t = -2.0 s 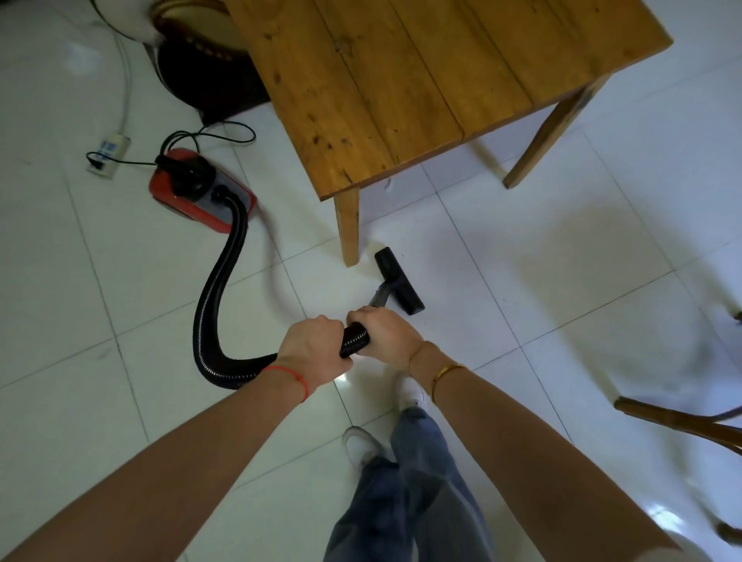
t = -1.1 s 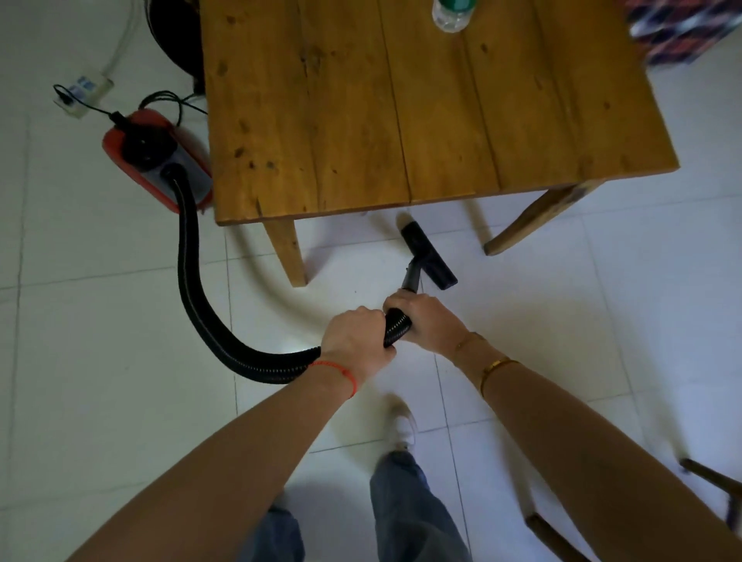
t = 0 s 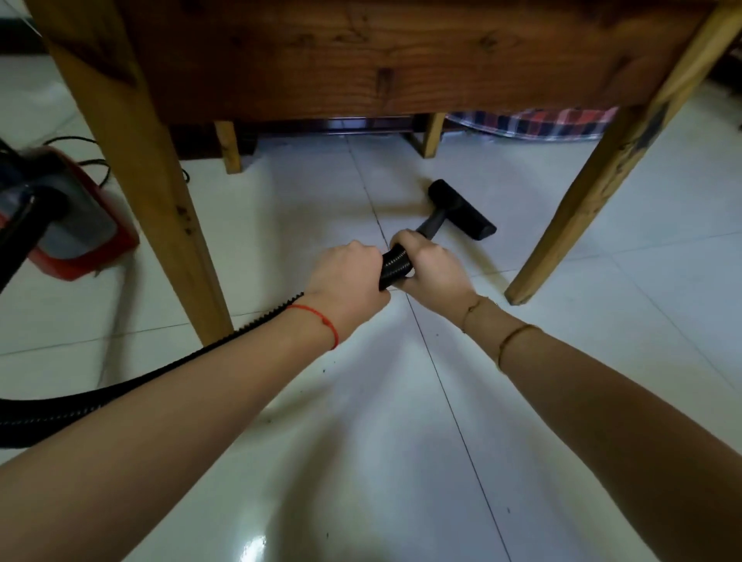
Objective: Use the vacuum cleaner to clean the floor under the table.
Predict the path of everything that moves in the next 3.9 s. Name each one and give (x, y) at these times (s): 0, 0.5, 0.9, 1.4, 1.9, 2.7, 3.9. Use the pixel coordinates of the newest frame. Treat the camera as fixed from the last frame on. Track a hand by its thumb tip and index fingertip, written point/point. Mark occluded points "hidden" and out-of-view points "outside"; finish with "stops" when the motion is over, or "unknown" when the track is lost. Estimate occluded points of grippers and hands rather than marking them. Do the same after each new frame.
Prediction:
black vacuum hose with wand and floor nozzle: (431, 225) (380, 250) (435, 234) (480, 215) (384, 228) (331, 197) (308, 272)
left hand: (378, 276)/(373, 270) (267, 307)/(253, 301) (354, 278)/(347, 269) (422, 263)/(416, 254) (323, 297)/(315, 291) (299, 265)/(294, 257) (232, 363)/(220, 340)
right hand: (390, 275)/(398, 254) (290, 293)/(313, 270) (371, 273)/(387, 257) (435, 263)/(437, 248) (336, 289)/(340, 271) (317, 261)/(316, 243) (251, 340)/(264, 316)

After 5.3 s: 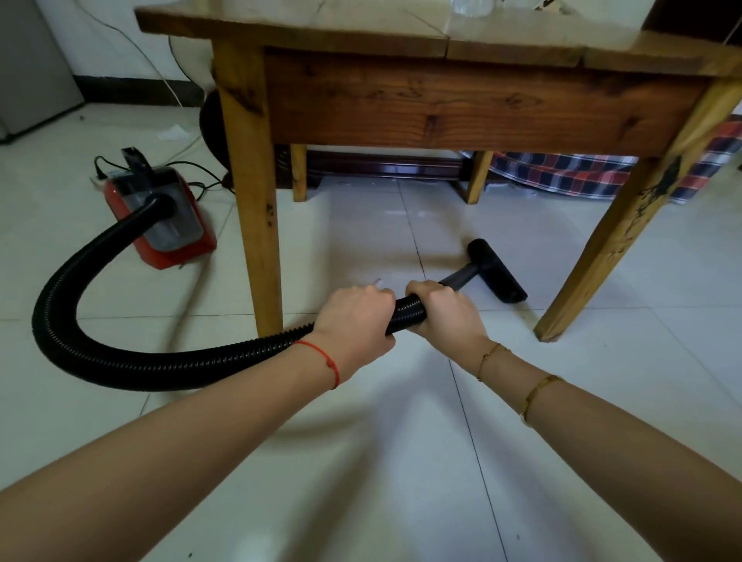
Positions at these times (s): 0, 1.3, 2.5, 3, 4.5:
black vacuum hose with wand and floor nozzle: (459, 278) (349, 238) (422, 239) (393, 285) (441, 275)
left hand: (385, 318)/(388, 299) (328, 298)/(323, 289) (363, 282)/(362, 267) (275, 335)/(269, 318) (365, 321)/(365, 306)
right hand: (402, 316)/(412, 303) (342, 298)/(340, 282) (380, 283)/(385, 270) (303, 335)/(324, 316) (388, 318)/(392, 304)

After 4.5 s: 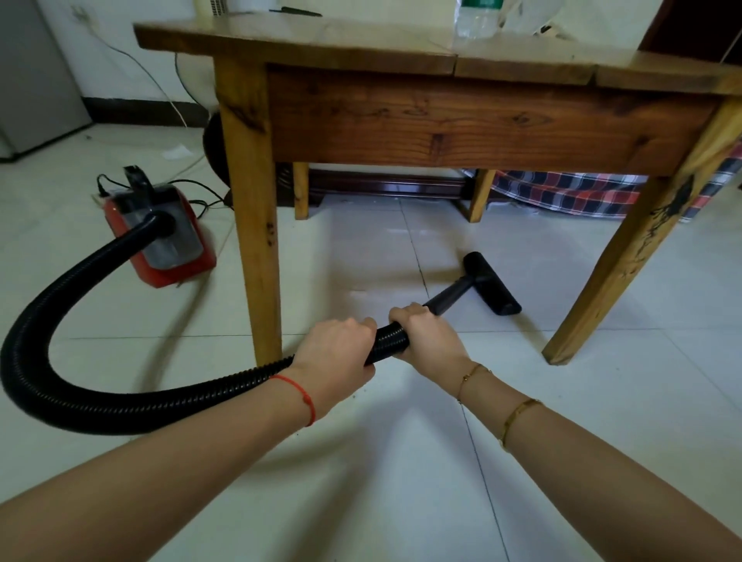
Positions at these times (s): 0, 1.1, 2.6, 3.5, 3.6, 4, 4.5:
black vacuum hose with wand and floor nozzle: (448, 297) (415, 242) (310, 259) (427, 249) (430, 254) (405, 283) (431, 295)
left hand: (368, 346)/(368, 330) (376, 292)/(374, 278) (294, 323)/(288, 307) (389, 299)/(388, 286) (383, 303)/(383, 288) (321, 330)/(321, 315) (341, 339)/(343, 325)
right hand: (392, 342)/(396, 327) (394, 293)/(397, 282) (313, 320)/(305, 306) (409, 298)/(409, 287) (405, 304)/(406, 292) (349, 330)/(362, 314) (370, 335)/(383, 322)

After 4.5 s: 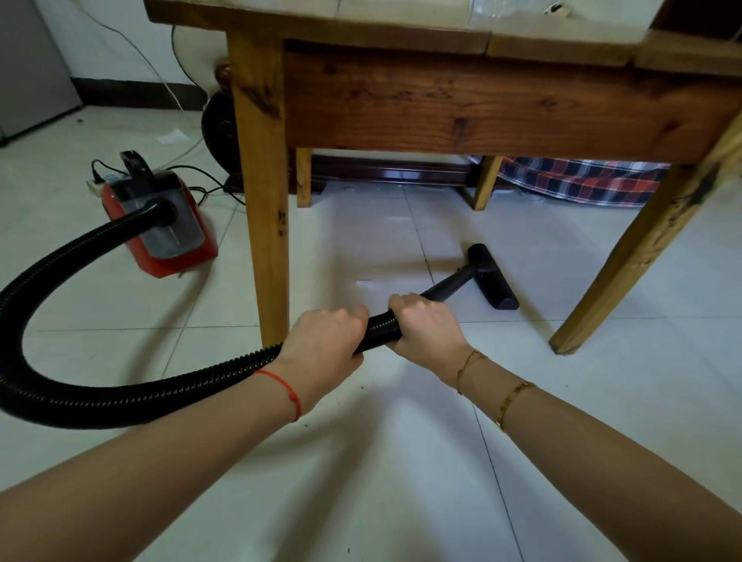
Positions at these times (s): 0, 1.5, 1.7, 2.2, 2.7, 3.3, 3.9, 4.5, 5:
black vacuum hose with wand and floor nozzle: (448, 286) (379, 302) (388, 295) (438, 247) (365, 196) (335, 193) (478, 188) (215, 169) (149, 128)
left hand: (356, 333)/(358, 318) (272, 371)/(274, 352) (302, 373)/(302, 356) (403, 319)/(398, 307) (336, 274)/(325, 263) (244, 299)/(235, 291) (366, 206)/(362, 204) outside outside
right hand: (383, 327)/(397, 314) (305, 357)/(316, 337) (333, 362)/(339, 343) (422, 324)/(419, 307) (364, 300)/(355, 281) (326, 342)/(322, 318) (428, 333)/(414, 293) (50, 313)/(61, 294) outside

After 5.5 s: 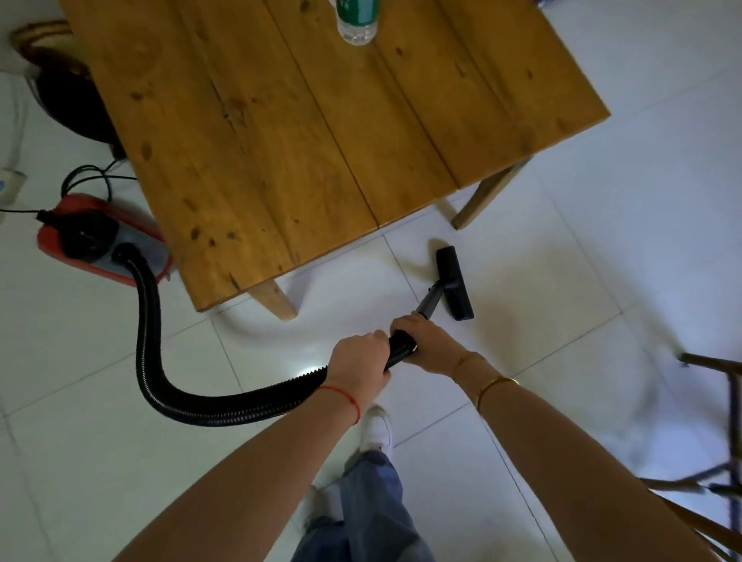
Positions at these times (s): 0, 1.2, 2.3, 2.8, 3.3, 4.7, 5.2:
black vacuum hose with wand and floor nozzle: (429, 302) (180, 430) outside (76, 258) (58, 226) (22, 119) (13, 140)
left hand: (384, 357)/(378, 339) (86, 516)/(94, 487) outside (2, 322)/outside outside outside outside
right hand: (398, 353)/(395, 341) (153, 485)/(151, 475) outside (72, 321)/(59, 315) (62, 294)/(51, 288) (34, 189)/(28, 185) (17, 211)/(8, 205)

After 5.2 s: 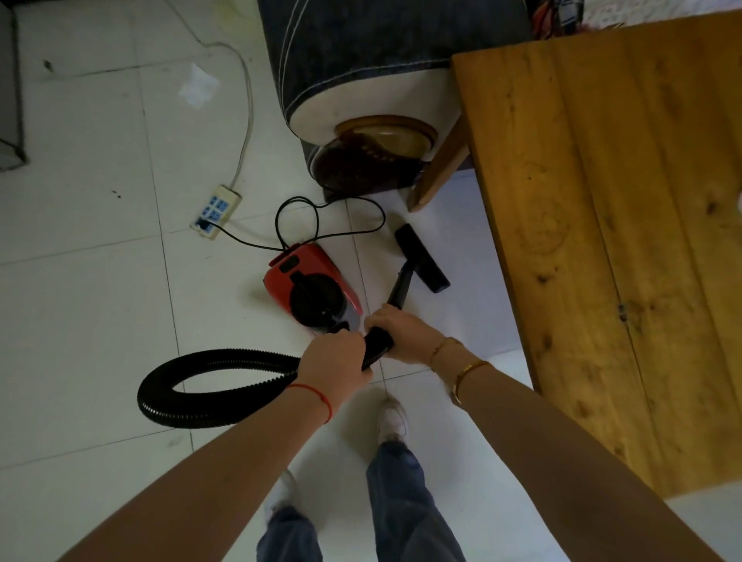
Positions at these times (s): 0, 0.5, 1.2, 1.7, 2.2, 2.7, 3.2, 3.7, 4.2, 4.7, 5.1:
black vacuum hose with wand and floor nozzle: (400, 287) (336, 390) (395, 422) (441, 415) (350, 494) outside outside outside outside outside outside
left hand: (372, 356)/(360, 339) (276, 455)/(272, 432) (337, 478)/(331, 460) (389, 476)/(382, 452) (279, 552)/(277, 535) outside outside outside outside outside outside
right hand: (374, 344)/(372, 340) (292, 430)/(291, 426) (348, 454)/(348, 448) (389, 451)/(390, 442) (298, 522)/(299, 511) outside outside outside outside outside outside

